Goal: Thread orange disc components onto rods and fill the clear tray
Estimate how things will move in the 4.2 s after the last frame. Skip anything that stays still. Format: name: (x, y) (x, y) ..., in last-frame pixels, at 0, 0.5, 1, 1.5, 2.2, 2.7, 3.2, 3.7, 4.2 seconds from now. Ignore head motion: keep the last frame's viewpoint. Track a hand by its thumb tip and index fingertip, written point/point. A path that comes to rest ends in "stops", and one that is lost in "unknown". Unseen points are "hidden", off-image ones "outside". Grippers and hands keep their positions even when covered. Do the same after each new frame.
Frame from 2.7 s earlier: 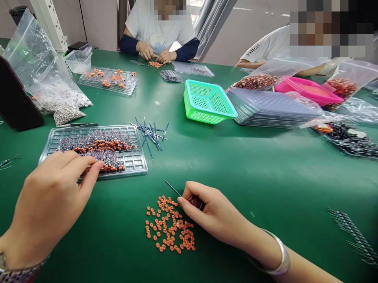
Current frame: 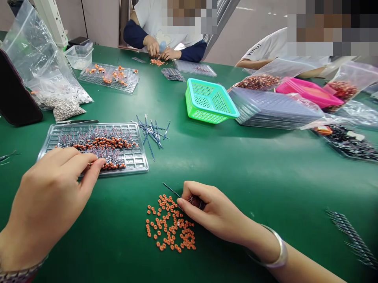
bunch of thin dark blue rods: (188, 200) (187, 200) (182, 203) (188, 203) (194, 205) (192, 195) (186, 196) (182, 197) (182, 195)
left hand: (99, 164)/(96, 166) (97, 165)/(96, 166) (102, 168)/(101, 169) (146, 206)/(148, 206) (98, 178)/(99, 184) (79, 159)/(77, 165) (90, 160)/(87, 164) (94, 164)/(93, 168) (94, 164)/(93, 166)
right hand: (180, 198)/(192, 209) (179, 198)/(192, 210) (180, 202)/(189, 214) (180, 203)/(193, 217) (190, 200)/(183, 199) (186, 195)/(185, 192) (180, 195)/(188, 208) (175, 194)/(188, 208) (176, 194)/(185, 204)

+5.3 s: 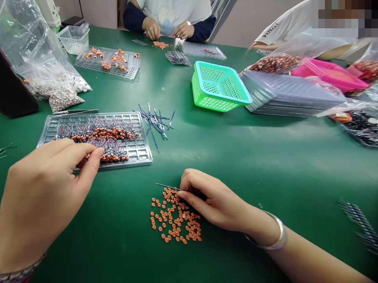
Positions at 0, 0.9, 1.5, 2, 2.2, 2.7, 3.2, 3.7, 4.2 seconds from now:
bunch of thin dark blue rods: (185, 191) (194, 196) (203, 192) (197, 180) (198, 178) (188, 181) (186, 182) (184, 184) (181, 187)
left hand: (96, 154)/(93, 156) (153, 198)/(155, 195) (104, 173)/(106, 180) (67, 155)/(68, 164) (71, 148)/(70, 158) (81, 149)/(79, 155) (81, 152)/(82, 156) (83, 152)/(84, 154) (95, 160)/(95, 163)
right hand: (181, 190)/(189, 200) (188, 196)/(194, 209) (200, 188)/(188, 183) (188, 180)/(192, 183) (191, 178)/(197, 188) (179, 178)/(189, 191) (177, 179)/(187, 191) (178, 181)/(187, 192) (174, 185)/(187, 197)

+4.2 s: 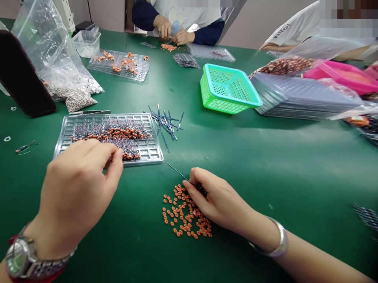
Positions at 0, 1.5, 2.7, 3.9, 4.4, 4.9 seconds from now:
bunch of thin dark blue rods: (193, 184) (202, 216) (198, 179) (195, 181) (193, 184) (189, 183)
left hand: (117, 155)/(115, 159) (167, 208)/(171, 213) (85, 142)/(80, 150) (87, 143)/(82, 147) (90, 145)/(86, 147) (134, 169)/(128, 171)
right hand: (186, 182)/(199, 194) (208, 216)/(194, 211) (193, 181)/(201, 190) (191, 182)/(199, 191) (191, 184)/(197, 194) (190, 184)/(199, 195)

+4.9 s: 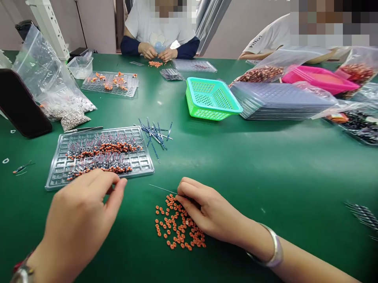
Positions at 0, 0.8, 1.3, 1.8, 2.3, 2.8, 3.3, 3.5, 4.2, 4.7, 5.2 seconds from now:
bunch of thin dark blue rods: (180, 194) (185, 206) (186, 189) (179, 189) (179, 191) (176, 187) (178, 184) (176, 182) (175, 186) (174, 187) (172, 190)
left hand: (123, 184)/(118, 187) (145, 210)/(148, 214) (79, 174)/(80, 185) (83, 166)/(81, 176) (87, 166)/(80, 177) (86, 167)/(84, 171) (88, 169)/(85, 175) (89, 167)/(86, 173) (91, 167)/(87, 176) (92, 169)/(90, 173) (94, 172)/(92, 178)
right hand: (181, 194)/(190, 206) (184, 207)/(180, 205) (183, 189)/(188, 195) (176, 188)/(183, 200) (174, 190)/(183, 200) (173, 187)/(181, 198) (172, 184)/(179, 194) (170, 183)/(180, 193) (170, 186)/(181, 198) (170, 186)/(182, 199) (170, 189)/(181, 202)

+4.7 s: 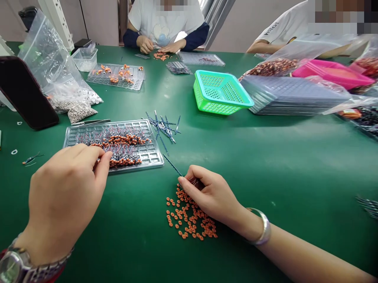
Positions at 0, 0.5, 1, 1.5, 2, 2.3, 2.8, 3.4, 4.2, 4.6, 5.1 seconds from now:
bunch of thin dark blue rods: (185, 178) (183, 181) (186, 180) (179, 190) (192, 177) (191, 176) (193, 176) (188, 185) stops
left hand: (105, 157)/(101, 162) (108, 160)/(105, 167) (137, 174)/(132, 179) (178, 203)/(180, 209) (92, 162)/(95, 169) (91, 161)/(90, 171) (93, 149)/(90, 155) (98, 147)/(95, 151) (95, 147)/(92, 149) (98, 147)/(94, 151) (98, 147)/(95, 151)
right hand: (181, 177)/(193, 190) (180, 180)/(193, 192) (180, 179)/(193, 190) (180, 197)/(180, 199) (196, 182)/(185, 178) (191, 175)/(196, 183) (191, 178)/(194, 184) (187, 185)/(193, 195) (188, 182)/(195, 191) (187, 183)/(197, 194) (187, 184)/(197, 195)

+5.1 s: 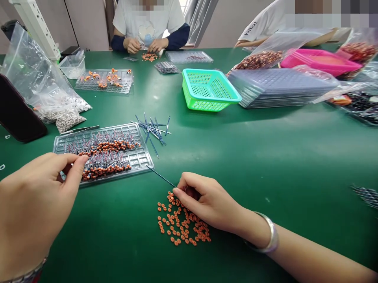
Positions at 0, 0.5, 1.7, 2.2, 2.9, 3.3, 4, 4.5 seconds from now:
bunch of thin dark blue rods: (178, 188) (177, 193) (184, 206) (184, 188) (175, 184) (175, 189) (174, 184) (172, 187)
left hand: (79, 161)/(78, 164) (87, 166)/(86, 169) (141, 202)/(143, 206) (88, 172)/(87, 177) (89, 166)/(88, 169) stops
right hand: (176, 189)/(186, 200) (176, 194)/(186, 206) (183, 211)/(181, 210) (183, 190)/(188, 197) (173, 185)/(177, 193) (173, 189)/(179, 197) (171, 185)/(177, 194) (172, 188)/(178, 197)

